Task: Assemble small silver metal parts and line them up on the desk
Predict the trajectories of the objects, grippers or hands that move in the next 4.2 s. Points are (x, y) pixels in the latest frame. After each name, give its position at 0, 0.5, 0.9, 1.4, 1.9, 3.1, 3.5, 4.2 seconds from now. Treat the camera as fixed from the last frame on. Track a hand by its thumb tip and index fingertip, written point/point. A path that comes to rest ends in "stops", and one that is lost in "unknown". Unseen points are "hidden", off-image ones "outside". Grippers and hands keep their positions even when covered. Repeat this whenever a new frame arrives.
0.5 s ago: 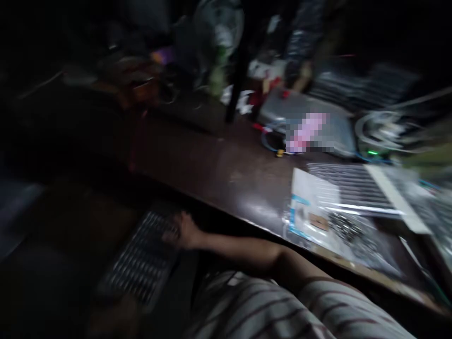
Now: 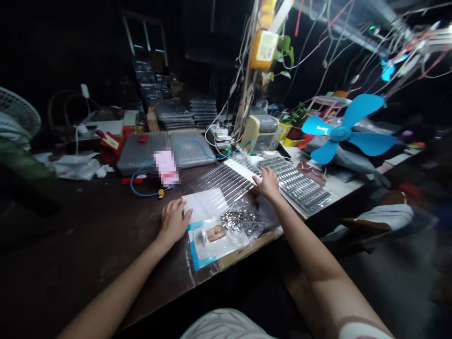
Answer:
empty clear ribbed plastic tray: (220, 186) (206, 195) (163, 237) hidden hidden hidden hidden hidden
clear tray filled with silver parts: (297, 184) (297, 184) (297, 184) (292, 186) (288, 189) (287, 187) (290, 187) (296, 163)
left hand: (189, 209)/(188, 203) (169, 216)/(165, 205) (115, 260)/(114, 242) (270, 164)/(270, 164) (279, 160)/(277, 160) (280, 155)/(279, 158) (281, 153)/(280, 155) (265, 137)/(268, 142)
right hand: (255, 177)/(261, 168) (245, 185)/(246, 179) (210, 216)/(213, 208) (342, 208)/(340, 205) (331, 209)/(337, 204) (334, 205)/(335, 201) (331, 201)/(333, 200) (346, 180)/(344, 175)

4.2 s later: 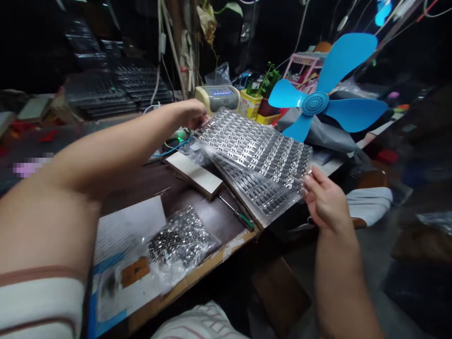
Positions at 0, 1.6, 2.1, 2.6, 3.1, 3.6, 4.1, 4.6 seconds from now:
clear tray filled with silver parts: (254, 149) (160, 186) stops
left hand: (205, 115)/(209, 124) (104, 215)/(108, 212) (91, 265)/(87, 243) (98, 258)/(88, 241) unknown
right hand: (304, 175)/(304, 166) (215, 163)/(217, 154) (244, 202)/(246, 185) (166, 258)/(168, 246) (134, 275)/(129, 257) (125, 293)/(121, 268) (127, 293)/(119, 269) (130, 290)/(124, 268)

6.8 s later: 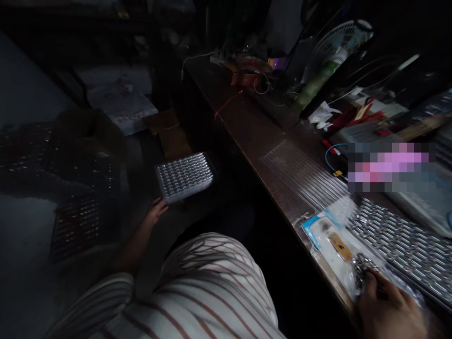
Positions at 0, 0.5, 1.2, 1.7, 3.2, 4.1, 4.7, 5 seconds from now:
small silver metal part: hidden hidden hidden hidden (384, 203) (383, 206) (348, 235) (348, 235)
left hand: (164, 198)/(163, 196) (163, 196)/(163, 195) (162, 192)/(162, 192) (256, 154)/(259, 148) (389, 203)/(383, 202) (388, 205)/(382, 205) (341, 233)/(349, 238) (347, 234)/(347, 237)
right hand: (369, 273)/(374, 270) (371, 273)/(374, 270) (375, 274)/(376, 271) (411, 292)/(399, 280) outside (364, 250)/(357, 247) (396, 281)/(386, 276) (400, 282)/(391, 277)

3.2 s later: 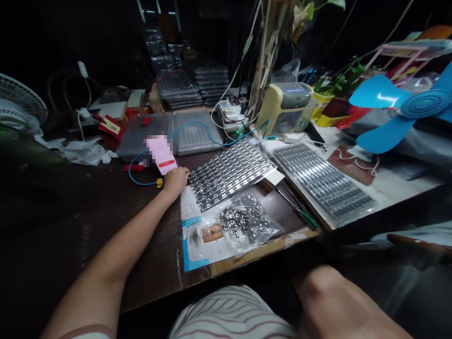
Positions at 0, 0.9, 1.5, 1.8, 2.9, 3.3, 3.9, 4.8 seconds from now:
small silver metal part: (189, 173) (189, 179) (193, 237) (194, 237) (210, 228) (200, 226) (217, 230) hidden
left hand: (189, 173)/(190, 173) (189, 176)/(190, 178) (193, 246)/(198, 238) (195, 240)/(198, 238) (207, 230)/(210, 229) (203, 226)/(205, 225) (221, 233)/(222, 229) (179, 192)/(182, 190)
right hand: (267, 302)/(270, 303) (209, 233)/(207, 232) (230, 221)/(229, 220) (231, 219)/(230, 218) (221, 228)/(221, 228) (209, 233)/(208, 231) (231, 221)/(231, 221) (237, 220)/(231, 217)

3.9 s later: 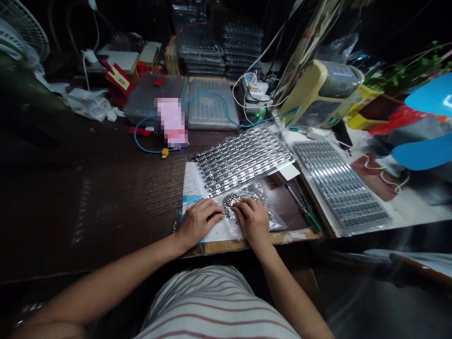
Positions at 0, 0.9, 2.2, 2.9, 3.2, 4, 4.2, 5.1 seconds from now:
small silver metal part: (222, 213) hidden (131, 170) stops
small silver metal part: hidden (189, 159) (198, 197) (214, 212) (211, 207) (222, 212) (222, 212) (153, 163)
left hand: (223, 215)/(225, 212) (186, 165)/(190, 163) (198, 202)/(201, 197) (214, 214)/(215, 212) (209, 207)/(212, 207) (223, 213)/(224, 211) (223, 214)/(223, 212) (157, 161)/(159, 161)
right hand: (235, 206)/(234, 205) (242, 206)/(236, 201) (237, 211)/(235, 204) (245, 207)/(238, 200) (219, 212)/(220, 212) (236, 207)/(236, 207) (239, 206)/(238, 206) (213, 213)/(212, 213)

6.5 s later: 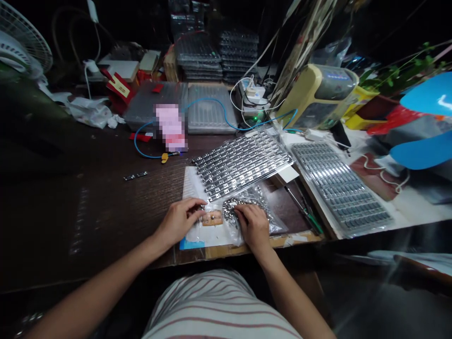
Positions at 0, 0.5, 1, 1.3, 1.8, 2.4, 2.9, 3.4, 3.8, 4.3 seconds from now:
small silver metal part: (205, 206) (213, 217) (207, 210) (208, 209) (221, 217) (200, 190) (157, 165) (147, 173) stops
small silver metal part: hidden hidden hidden hidden hidden hidden hidden (194, 161) (208, 211) (214, 217)
left hand: (203, 210)/(206, 206) (213, 219)/(215, 216) (205, 209)/(206, 209) (206, 210)/(208, 208) (221, 220)/(223, 217) (201, 192)/(203, 188) (162, 166)/(165, 165) (192, 158)/(193, 156) (206, 212)/(209, 208) (213, 219)/(215, 215)
right hand: (237, 209)/(234, 208) (236, 211)/(235, 210) (209, 216)/(212, 216) (223, 213)/(220, 204) (236, 211)/(235, 211) (228, 214)/(225, 213) (209, 217)/(207, 215) (234, 213)/(233, 213) (239, 213)/(238, 215) (238, 212)/(233, 208)

